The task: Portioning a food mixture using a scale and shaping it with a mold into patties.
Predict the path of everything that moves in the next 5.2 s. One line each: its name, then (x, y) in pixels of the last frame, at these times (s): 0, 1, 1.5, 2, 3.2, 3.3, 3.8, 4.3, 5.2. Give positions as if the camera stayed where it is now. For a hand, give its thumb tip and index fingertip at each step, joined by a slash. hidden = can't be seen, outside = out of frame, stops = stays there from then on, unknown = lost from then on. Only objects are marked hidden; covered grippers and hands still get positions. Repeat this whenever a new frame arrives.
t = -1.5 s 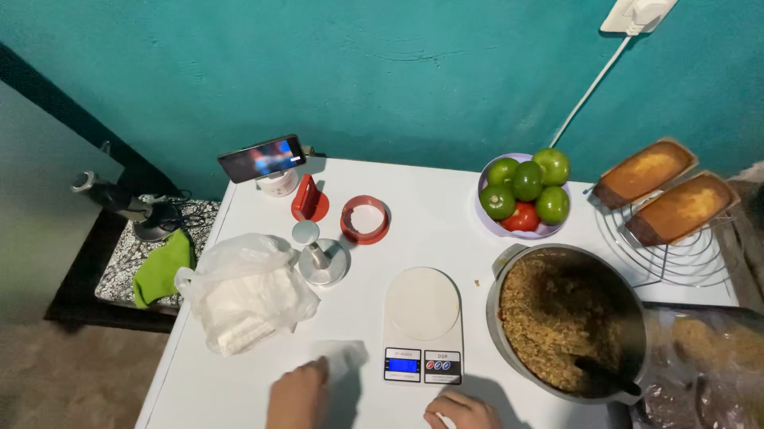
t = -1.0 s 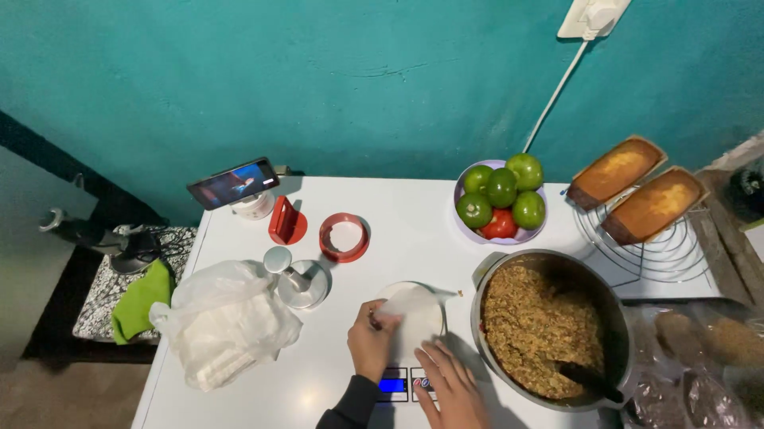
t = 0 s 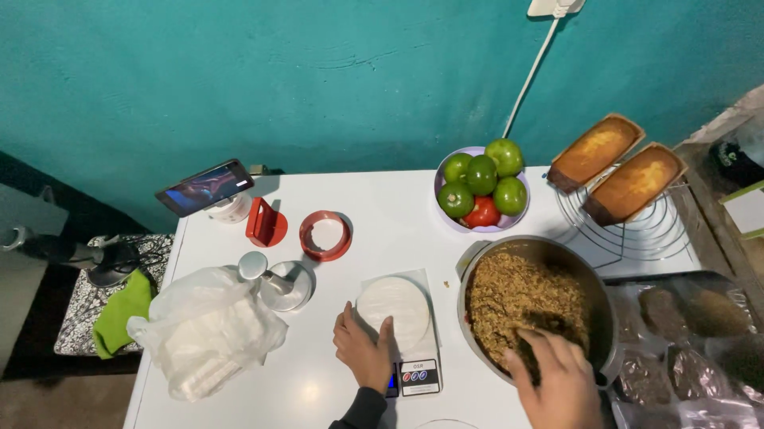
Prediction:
red ring mold: (325, 236) (325, 236) (331, 233) (342, 230) (390, 309) stops
black-handled metal spoon: (558, 352) (558, 352) (558, 352) (558, 352) (558, 352) (558, 352) (521, 327) (503, 334) (537, 323)
left hand: (390, 320)/(346, 304) (335, 273)/(319, 256) (339, 270)/(312, 251) (349, 292)/(327, 255) (353, 353)/(356, 354) (349, 353)/(349, 351) (435, 380)/(435, 355) (465, 396)/(465, 358) (382, 374)/(364, 357)
right hand: (510, 356)/(523, 329) (375, 237)/(374, 222) (356, 225)/(359, 220) (363, 232)/(364, 216) (505, 348)/(508, 340) (542, 343)/(561, 332) (535, 341)/(537, 333) (513, 339)/(515, 340) (551, 338)/(549, 331)

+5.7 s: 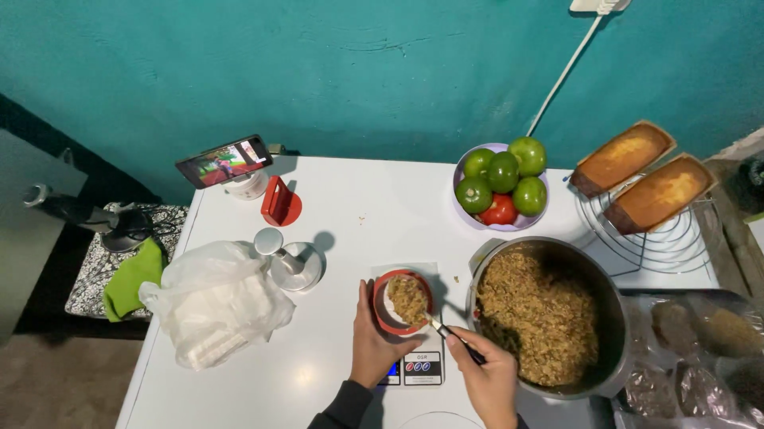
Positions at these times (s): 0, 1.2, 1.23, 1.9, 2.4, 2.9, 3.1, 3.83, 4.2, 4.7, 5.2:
black-handled metal spoon: (436, 324) (531, 296) (544, 293) (519, 284) (528, 300) (584, 320) (525, 322) (429, 324) (429, 322) (432, 326) (467, 317)
left hand: (421, 342)/(360, 281) (412, 335)/(360, 285) (413, 337)/(363, 289) (440, 385)/(429, 353) (416, 376)/(406, 357) (379, 359)/(370, 348) (340, 356)/(339, 349) (323, 367)/(323, 357) (322, 366)/(323, 356) (315, 366)/(320, 358) (307, 360)/(313, 354)
right hand: (454, 341)/(455, 330) (550, 316)/(548, 304) (560, 312)/(559, 301) (535, 286)/(535, 280) (555, 306)/(546, 301) (617, 341)/(603, 337) (558, 341)/(545, 329) (437, 347)/(437, 329) (440, 347)/(439, 323) (445, 355)/(442, 327) (489, 345)/(464, 333)

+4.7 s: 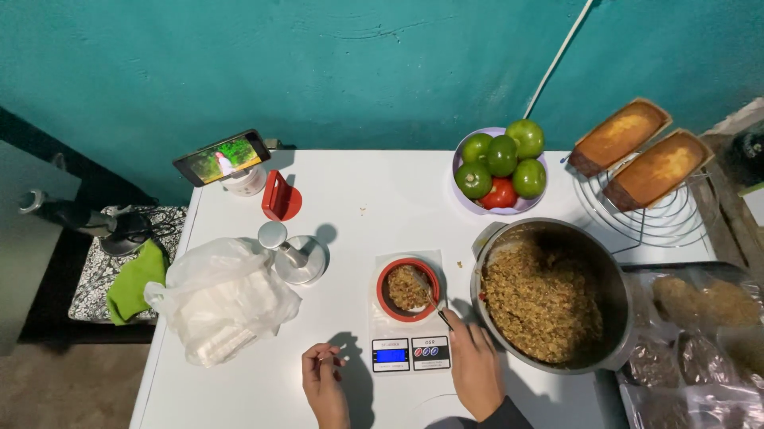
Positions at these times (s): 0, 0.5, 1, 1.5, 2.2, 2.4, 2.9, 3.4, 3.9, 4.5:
black-handled metal spoon: (439, 309) (473, 298) (579, 309) (482, 298) (419, 312) (423, 317) (548, 325) (565, 372) (490, 326) (434, 297)
left hand: (325, 354)/(329, 347) (317, 349)/(322, 343) (313, 350)/(317, 344) (387, 333)/(351, 298) (422, 320)/(372, 264) (423, 320)/(372, 265) (395, 314)/(340, 268) (328, 332)/(298, 307) (399, 336)/(349, 279) (422, 319)/(389, 260)
right hand: (453, 336)/(449, 309) (496, 323)/(471, 314) (603, 343)/(573, 327) (497, 332)/(502, 309) (432, 332)/(425, 308) (437, 329)/(434, 317) (557, 373)/(562, 349) (572, 405)/(576, 389) (510, 349)/(510, 333) (441, 318)/(444, 311)

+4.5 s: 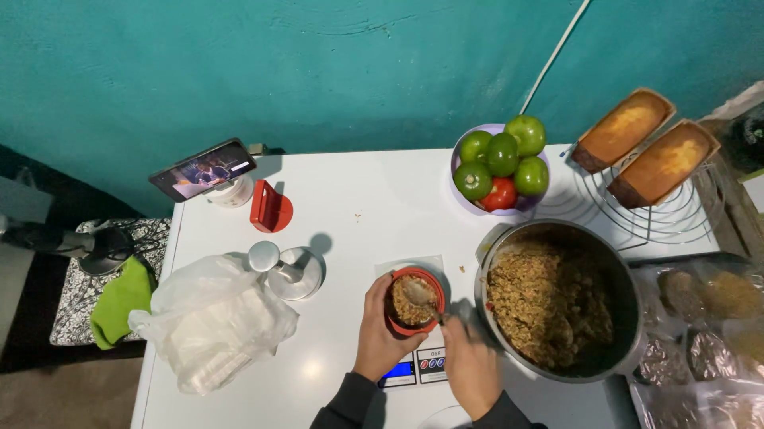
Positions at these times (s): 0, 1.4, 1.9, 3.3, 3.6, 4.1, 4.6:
right hand: (445, 332)/(448, 325) (460, 327)/(453, 301) (456, 332)/(450, 307) (459, 323)/(454, 307) (442, 338)/(443, 316) (462, 309)/(446, 293) (460, 327)/(446, 302)

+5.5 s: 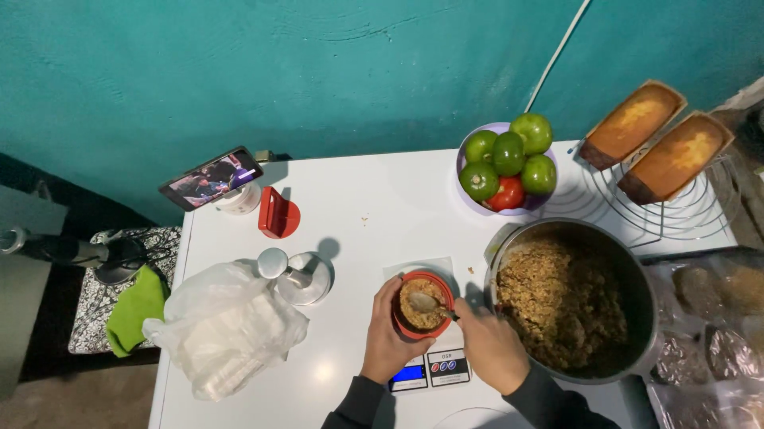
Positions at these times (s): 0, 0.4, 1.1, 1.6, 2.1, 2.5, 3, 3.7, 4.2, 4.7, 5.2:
black-handled metal spoon: (445, 311) (443, 285) (432, 314) (448, 298) (433, 286) (444, 311) (430, 324) (453, 292) (453, 301) (530, 301) (575, 334)
left hand: (433, 341)/(399, 279) (433, 340)/(398, 279) (433, 337)/(397, 278) (432, 340)/(399, 278) (432, 339)/(398, 279) (433, 337)/(399, 277) (434, 338)/(399, 278) (433, 340)/(398, 278) (431, 338)/(398, 278) (433, 339)/(384, 272) (367, 341)/(340, 307)
right hand: (463, 322)/(462, 307) (469, 283)/(454, 276) (449, 346)/(445, 311) (469, 287)/(448, 281) (454, 286)/(437, 269) (461, 347)/(464, 321) (454, 357)/(441, 323) (477, 303)/(461, 285) (473, 324)/(462, 304) (546, 327)/(545, 313) (571, 349)/(585, 315)

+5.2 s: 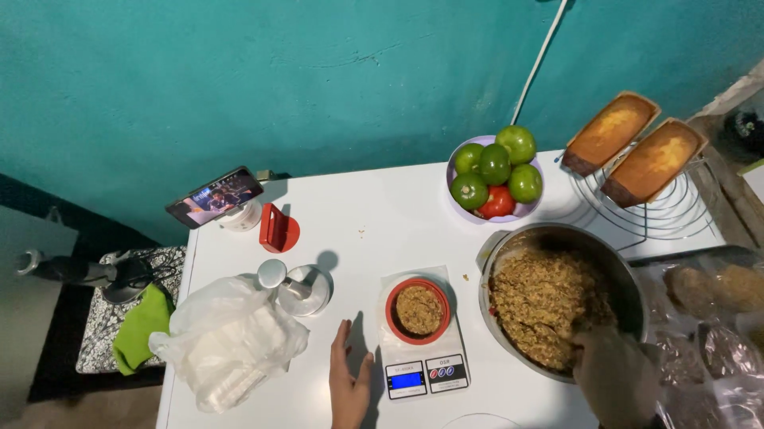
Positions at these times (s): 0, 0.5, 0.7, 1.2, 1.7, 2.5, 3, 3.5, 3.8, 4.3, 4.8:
red ring mold: (418, 311) (418, 311) (415, 316) (414, 312) (409, 248) (343, 248) (351, 257) stops
black-handled metal spoon: (573, 341) (600, 375) stops
clear plastic sheet: hidden hidden hidden hidden hidden (232, 365) (226, 369) (239, 403) (316, 423) (407, 428) (301, 404)
left hand: (368, 352)/(341, 319) (350, 350)/(324, 311) (394, 344)/(361, 300) (399, 346)/(364, 299) (376, 363)/(329, 327) (250, 384)/(232, 371) (236, 392)/(235, 380) outside/(244, 428) outside outside (241, 428)/(247, 425)
right hand: (569, 355)/(581, 321) (470, 316)/(485, 267) (415, 358)/(412, 275) (416, 353)/(413, 273) (419, 250)/(411, 228) (374, 232)/(340, 249) (378, 229)/(376, 263) (433, 243)/(424, 244) (449, 377)/(442, 359) outside/(420, 426) outside

